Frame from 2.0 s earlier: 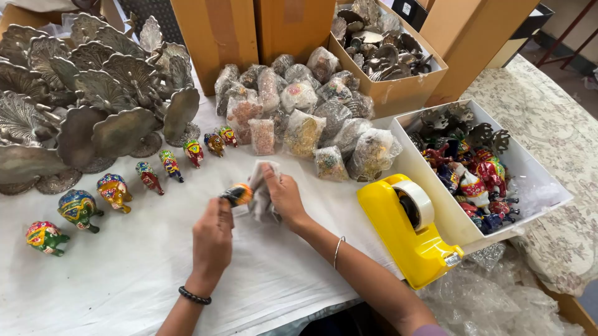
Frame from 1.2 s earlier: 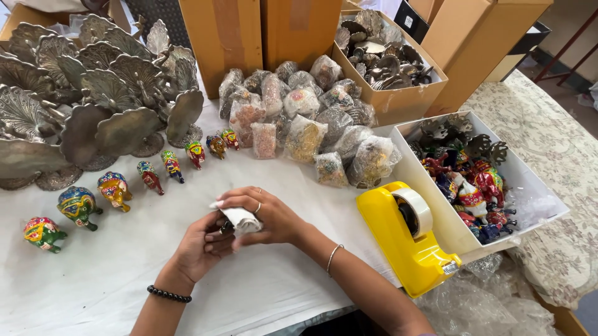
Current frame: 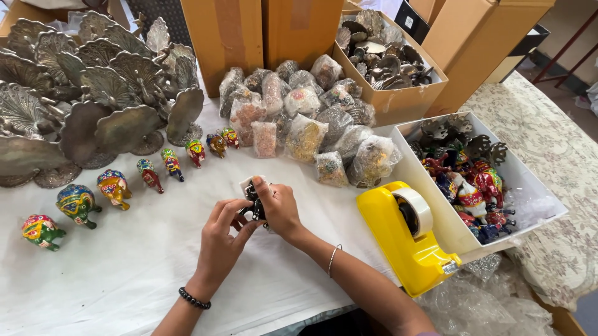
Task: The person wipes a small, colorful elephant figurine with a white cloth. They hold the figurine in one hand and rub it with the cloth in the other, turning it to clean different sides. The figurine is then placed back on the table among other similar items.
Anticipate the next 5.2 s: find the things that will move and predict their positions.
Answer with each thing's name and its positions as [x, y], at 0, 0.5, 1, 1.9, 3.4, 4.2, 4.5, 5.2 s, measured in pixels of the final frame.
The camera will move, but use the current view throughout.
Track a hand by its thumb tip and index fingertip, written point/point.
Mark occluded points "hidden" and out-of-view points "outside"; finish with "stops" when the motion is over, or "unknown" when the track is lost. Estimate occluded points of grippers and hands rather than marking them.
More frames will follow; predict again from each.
black and orange elephant figurine: [254, 204] [252, 204] [222, 197] [248, 208] [250, 203] [240, 209] [237, 211] [235, 208]
white cloth: [252, 187] [248, 188] [264, 182] [259, 195] [262, 210] [230, 218] [243, 196] [252, 204]
left hand: [260, 223]/[250, 203] [252, 217]/[244, 201] [204, 202]/[220, 206] [246, 214]/[237, 195] [244, 207]/[242, 195] [215, 197]/[219, 216] [223, 196]/[216, 201] [220, 197]/[226, 200]
right hand: [258, 179]/[259, 207] [258, 175]/[265, 211] [276, 171]/[263, 184] [242, 203]/[250, 205] [251, 190]/[256, 199] [239, 224]/[220, 193] [234, 211]/[233, 199] [246, 188]/[249, 211]

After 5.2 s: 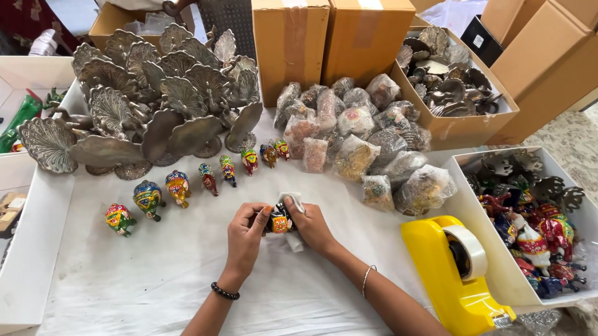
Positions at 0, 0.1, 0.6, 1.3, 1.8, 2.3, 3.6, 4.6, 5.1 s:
black and orange elephant figurine: [278, 219] [277, 214] [270, 213] [270, 216] [284, 212] [284, 211] [289, 219] [265, 208] [283, 216]
white cloth: [293, 217] [291, 215] [286, 216] [299, 198] [290, 204] [297, 224] [292, 233] [288, 214] [287, 209]
left hand: [266, 208]/[271, 211] [258, 204]/[269, 206] [257, 205]/[268, 210] [251, 202]/[266, 211] [270, 210]/[271, 234] [286, 218]/[269, 206] [280, 218]/[273, 209] [251, 198]/[263, 206] [258, 205]/[272, 213]
right hand: [290, 201]/[289, 223] [297, 197]/[288, 216] [280, 225]/[275, 199] [298, 205]/[298, 184] [278, 223]/[280, 200] [294, 202]/[291, 206] [278, 236]/[284, 192] [276, 233]/[281, 195] [274, 233]/[276, 200]

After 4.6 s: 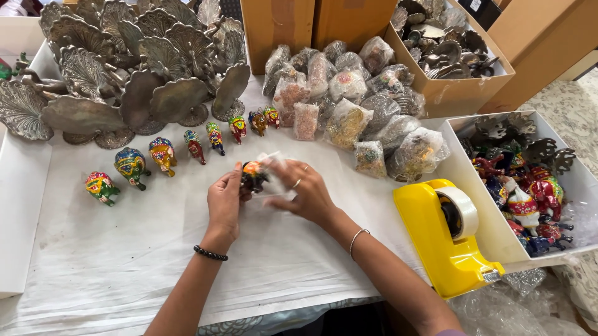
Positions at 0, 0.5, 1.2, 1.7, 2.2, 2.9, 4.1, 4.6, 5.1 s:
black and orange elephant figurine: [252, 176] [271, 183] [275, 198] [247, 178] [252, 181] [260, 185] [258, 184] [273, 176] [273, 186]
white cloth: [276, 180] [275, 176] [284, 196] [270, 170] [255, 183] [272, 178] [282, 178] [281, 173] [292, 204]
left hand: [237, 166]/[250, 174] [244, 173]/[259, 181] [267, 184]/[269, 174] [237, 172]/[244, 168] [240, 177]/[252, 178] [253, 175]/[258, 193] [246, 171]/[250, 171] [258, 177]/[261, 189] [260, 183]/[258, 180]
right hand: [264, 199]/[268, 160] [262, 201]/[263, 168] [270, 174]/[270, 171] [258, 200]/[264, 159] [255, 218]/[247, 177] [266, 185]/[273, 172] [277, 171]/[276, 160] [269, 183]/[271, 163] [283, 165]/[280, 195]

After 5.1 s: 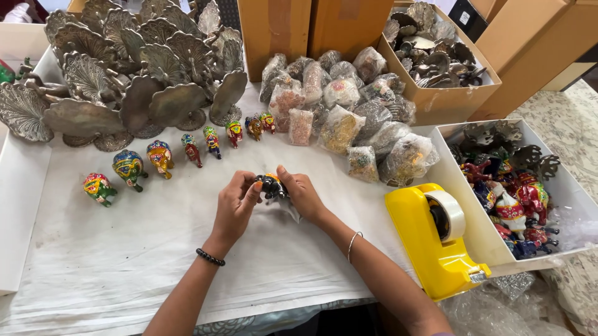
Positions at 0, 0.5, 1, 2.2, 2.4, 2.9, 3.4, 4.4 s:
black and orange elephant figurine: [271, 187] [252, 185] hidden hidden hidden [280, 179] [278, 186] hidden
white cloth: [290, 205] [281, 161] [250, 202] [260, 206] [259, 204] [292, 162] [290, 164] [262, 207]
left hand: [259, 183]/[257, 181] [240, 172]/[247, 173] [243, 179]/[254, 186] [245, 179]/[255, 189] [246, 177]/[251, 188] [270, 192]/[269, 172] [270, 192]/[267, 179] [252, 173]/[258, 187]
right hand: [281, 167]/[278, 196] [280, 172]/[277, 159] [253, 218]/[242, 178] [259, 205]/[246, 179] [266, 195]/[247, 179] [278, 175]/[280, 175] [281, 171]/[285, 185] [257, 203]/[253, 169]

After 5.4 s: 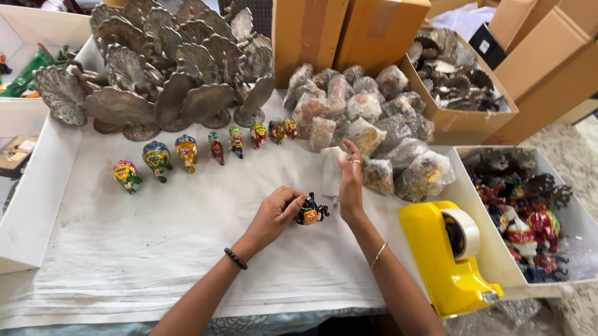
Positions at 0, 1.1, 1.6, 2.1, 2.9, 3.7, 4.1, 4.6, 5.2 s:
black and orange elephant figurine: [309, 212] [304, 206] [305, 196] [302, 199] [302, 195] [302, 194] [302, 194] [294, 195] [275, 189]
white cloth: [333, 172] [312, 201] [315, 192] [314, 192] [312, 184] [304, 169] [315, 203] [312, 205] [294, 190]
left hand: [302, 199]/[303, 201] [309, 209]/[307, 200] [305, 201]/[299, 182] [300, 191]/[305, 185] [299, 196]/[302, 194] [289, 196]/[292, 183] [303, 202]/[305, 194] [299, 194]/[298, 183] [268, 175]/[274, 173]
right hand: [342, 156]/[344, 143] [312, 174]/[299, 189] [324, 167]/[312, 172] [314, 178]/[307, 169] [315, 173]/[321, 148] [287, 197]/[276, 174] [314, 172]/[301, 178] [309, 176]/[307, 182] [291, 204]/[295, 175]

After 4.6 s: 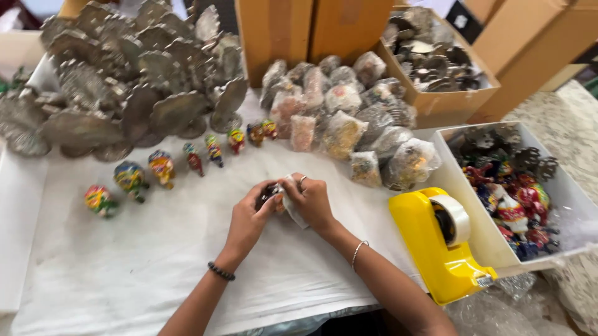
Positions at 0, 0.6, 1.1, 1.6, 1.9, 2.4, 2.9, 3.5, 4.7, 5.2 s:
black and orange elephant figurine: [272, 197] [252, 193] [270, 203] [276, 198] [277, 195] [277, 196] [277, 197] [277, 198] hidden hidden
white cloth: [292, 205] [268, 195] [284, 196] [292, 205] [290, 198] [294, 194] [293, 197] [294, 198] [265, 200] [264, 201]
left hand: [277, 196]/[275, 184] [243, 180]/[250, 176] [257, 187]/[276, 208] [289, 201]/[285, 183] [282, 197]/[282, 180] [289, 205]/[275, 177] [290, 205]/[275, 179] [290, 205]/[274, 180] [256, 185]/[272, 183] [258, 186]/[273, 184]
right hand: [286, 176]/[285, 182] [267, 209]/[267, 180] [280, 188]/[283, 183] [293, 175]/[292, 194] [294, 173]/[293, 197] [287, 173]/[283, 175] [287, 174]/[283, 178] [286, 174]/[281, 180] [260, 215]/[253, 182] [260, 214]/[252, 182]

